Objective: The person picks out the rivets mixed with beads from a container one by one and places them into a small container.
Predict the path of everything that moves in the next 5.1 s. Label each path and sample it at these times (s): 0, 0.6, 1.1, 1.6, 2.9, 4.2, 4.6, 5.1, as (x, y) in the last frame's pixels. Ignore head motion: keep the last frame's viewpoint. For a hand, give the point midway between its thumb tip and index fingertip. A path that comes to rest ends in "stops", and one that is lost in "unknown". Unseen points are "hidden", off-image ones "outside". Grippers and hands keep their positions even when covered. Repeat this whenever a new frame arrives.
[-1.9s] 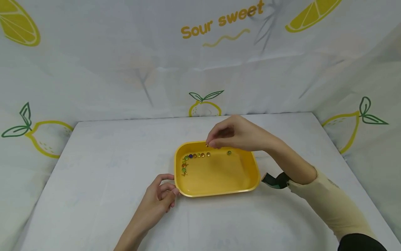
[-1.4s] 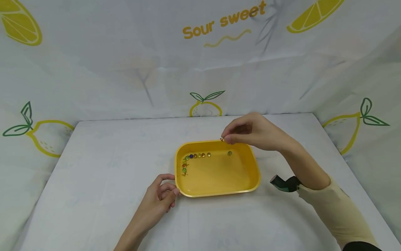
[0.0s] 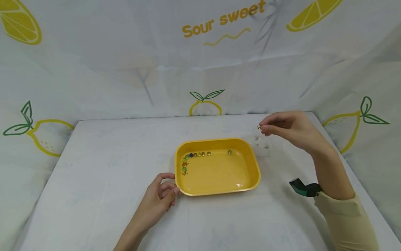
small gold rivet: (259, 128) (267, 125) (266, 128) (264, 131) (261, 135) hidden hidden hidden
right hand: (268, 128) (275, 126) (275, 128) (272, 132) (269, 135) (266, 133) (249, 137) (232, 141)

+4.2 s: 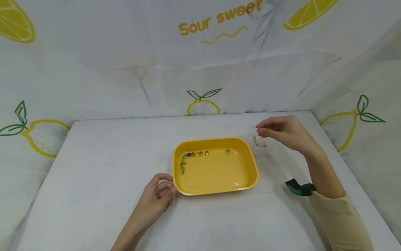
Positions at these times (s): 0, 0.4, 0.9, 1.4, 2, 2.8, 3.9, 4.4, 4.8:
right hand: (263, 132) (247, 136) (229, 140) (215, 142) (199, 147) (187, 163) (187, 176) (187, 179) (187, 181)

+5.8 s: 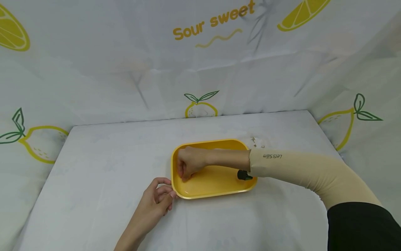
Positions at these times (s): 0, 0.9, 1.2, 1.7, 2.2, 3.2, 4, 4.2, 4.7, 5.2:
small gold rivet: hidden hidden hidden (183, 176) (182, 173) (187, 161) (202, 148) (207, 146) (219, 140) (233, 138)
right hand: (187, 180) (185, 181) (187, 180) (189, 177) (189, 172) (195, 162) (209, 150) (213, 148) (226, 143) (239, 140)

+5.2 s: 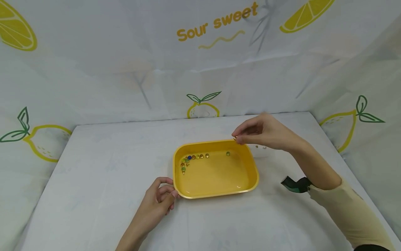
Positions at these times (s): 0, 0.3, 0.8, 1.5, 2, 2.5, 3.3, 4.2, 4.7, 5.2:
small gold rivet: (235, 138) (244, 135) (254, 134) (260, 138) (260, 141) (260, 141) hidden hidden hidden hidden
right hand: (241, 140) (250, 137) (260, 134) (267, 136) stops

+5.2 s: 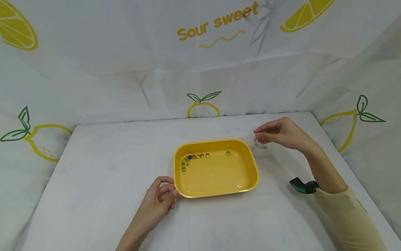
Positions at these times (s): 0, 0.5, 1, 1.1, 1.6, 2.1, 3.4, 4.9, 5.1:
right hand: (262, 136) (252, 135) (241, 135) (239, 136) (228, 138) (216, 142) (190, 163) (188, 174) (188, 174)

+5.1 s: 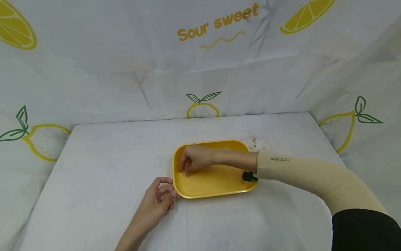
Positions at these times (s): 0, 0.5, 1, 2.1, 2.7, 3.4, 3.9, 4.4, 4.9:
small gold rivet: (184, 173) (184, 173) hidden (185, 175) (185, 175) (185, 173) (191, 166) (201, 158) (214, 147)
right hand: (187, 175) (187, 175) (189, 177) (190, 176) (190, 177) (191, 174) (196, 167) (207, 160) (221, 148)

